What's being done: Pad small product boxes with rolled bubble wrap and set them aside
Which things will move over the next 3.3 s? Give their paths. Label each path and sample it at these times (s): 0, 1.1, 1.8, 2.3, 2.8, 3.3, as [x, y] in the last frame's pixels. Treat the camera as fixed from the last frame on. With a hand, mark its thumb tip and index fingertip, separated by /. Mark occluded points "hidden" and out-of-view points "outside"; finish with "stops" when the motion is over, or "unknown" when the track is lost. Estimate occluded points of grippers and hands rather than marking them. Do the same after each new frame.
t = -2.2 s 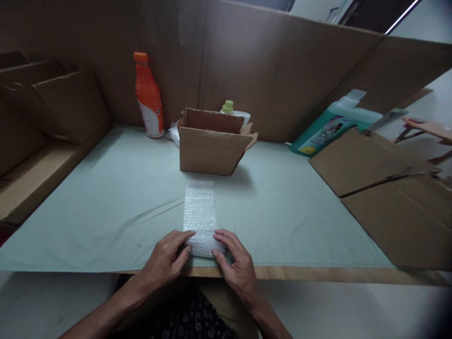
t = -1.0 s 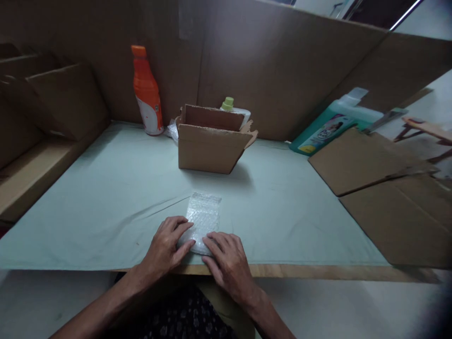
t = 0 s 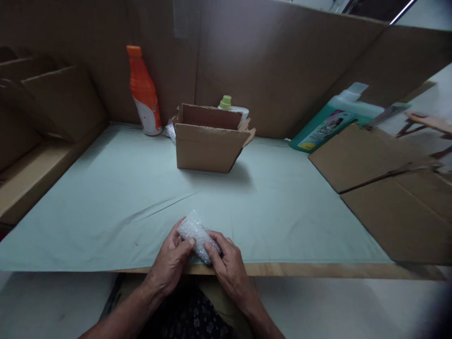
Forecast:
cardboard box with red packet: [208, 141] [215, 143] [207, 194] [195, 193] [203, 189] [214, 187]
bubble wrap strip: [198, 236] [219, 241] [324, 183] [224, 174] [229, 180] [237, 178]
left hand: [194, 235]/[190, 219] [202, 137]/[205, 138] [180, 213]/[199, 212] [180, 214]/[195, 211] [166, 214]/[174, 197] [192, 205]/[181, 183]
right hand: [208, 242]/[202, 238] [227, 231]/[226, 233] [340, 190]/[352, 173] [228, 173]/[233, 180] [256, 169]/[252, 169] [238, 208]/[240, 201]

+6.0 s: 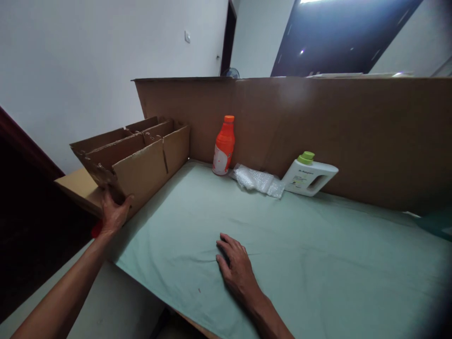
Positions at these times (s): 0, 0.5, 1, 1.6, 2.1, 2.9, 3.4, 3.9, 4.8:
cardboard box with tissue packs: hidden hidden hidden hidden [365, 315] [329, 229] [327, 227] [320, 226] [321, 227]
bubble wrap strip: [258, 181] [258, 181] [258, 181] [258, 181] [258, 181] [258, 181] [258, 181] [233, 184] [266, 293]
right hand: [221, 255]/[215, 243] [209, 263]/[208, 249] outside unknown

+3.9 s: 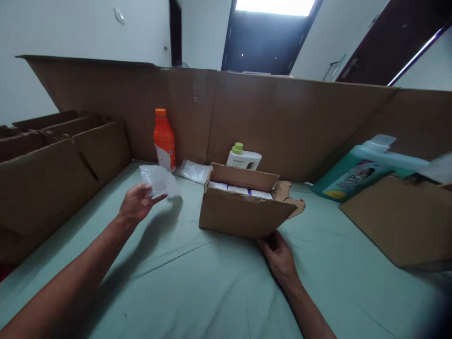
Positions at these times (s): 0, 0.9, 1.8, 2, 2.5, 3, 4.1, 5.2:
cardboard box with tissue packs: [244, 205] [241, 207] [240, 207] [235, 206] [219, 203] stops
bubble wrap strip: [159, 181] [197, 284] [224, 295] [224, 295] [213, 289] [216, 289] [206, 303] [214, 287]
left hand: [153, 185]/[153, 184] outside/[232, 333] [205, 222]/[199, 200] [202, 221]/[202, 202] [198, 293]/[205, 258] [162, 288]/[168, 260] [202, 282]/[201, 257] outside/[224, 286]
right hand: [259, 237]/[261, 228] [233, 305]/[244, 272] [260, 235]/[265, 221] [246, 227]/[250, 215] [216, 278]/[210, 251] [282, 308]/[283, 283] [215, 303]/[218, 268] [217, 310]/[211, 275]

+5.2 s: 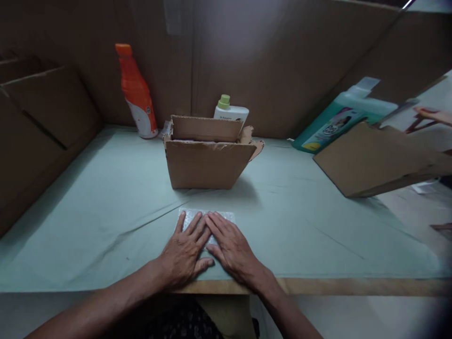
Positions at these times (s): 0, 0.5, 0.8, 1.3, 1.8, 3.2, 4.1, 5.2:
cardboard box with tissue packs: [208, 157] [208, 157] [210, 160] [222, 186] [216, 173] [215, 175] [215, 175] [214, 194]
bubble wrap strip: [206, 227] [207, 230] [207, 230] [207, 230] [207, 230] [224, 147] [215, 153] [213, 182]
left hand: [215, 261]/[215, 226] [181, 202]/[169, 175] [181, 188]/[175, 165] [181, 209]/[175, 188] [177, 198]/[174, 182] [187, 138]/[199, 124] [187, 129]/[190, 133] unknown
right hand: [210, 242]/[203, 219] [241, 192]/[244, 178] [225, 183]/[230, 175] [234, 203]/[239, 198] [233, 202]/[240, 191] [254, 146]/[253, 144] [273, 137]/[266, 145] [235, 211]/[241, 196]

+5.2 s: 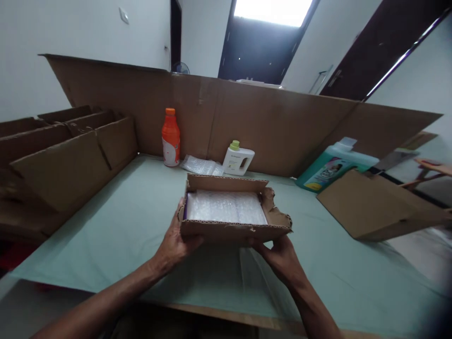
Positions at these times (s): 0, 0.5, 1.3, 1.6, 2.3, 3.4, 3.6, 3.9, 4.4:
cardboard box with tissue packs: [227, 217] [229, 222] [138, 167] [138, 153] stops
cardboard box with white carton: [371, 204] [371, 204] [371, 204] [371, 204] [371, 204] [376, 206] [372, 205] [346, 234] [255, 233]
bubble wrap strip: [226, 208] [226, 212] [130, 156] [133, 141] hidden hidden hidden hidden hidden
right hand: [245, 233]/[249, 222] [249, 249]/[255, 237] [177, 217]/[174, 203] [178, 216]/[174, 207] [178, 217]/[172, 212] [392, 198]/[409, 210] [389, 201]/[404, 215] [360, 231]/[354, 230] [341, 269]/[339, 247]

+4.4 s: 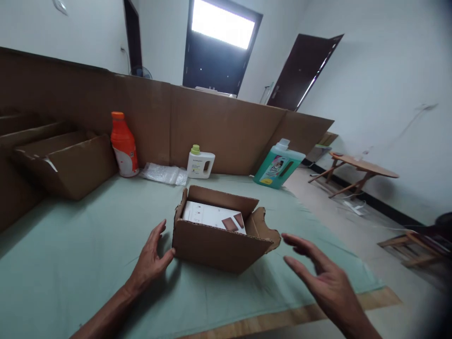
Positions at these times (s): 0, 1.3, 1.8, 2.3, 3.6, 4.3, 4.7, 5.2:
cardboard box with white carton: [218, 234] [193, 188] [191, 189] [189, 188] [174, 184] [170, 186] stops
bubble wrap strip: [163, 174] [163, 174] [147, 164] [114, 224] [160, 281] [160, 292] [158, 299] [145, 291]
left hand: [172, 247]/[166, 222] [146, 176]/[145, 177] [130, 162]/[131, 166] [128, 256]/[127, 264] [145, 202]/[148, 191] [123, 230]/[125, 226] [136, 228]/[143, 223] [139, 248]/[145, 235]
right hand: [280, 255]/[278, 235] [205, 211]/[207, 209] [206, 212]/[207, 208] [206, 214]/[207, 208] [193, 213]/[196, 201] [211, 292]/[197, 265] outside outside

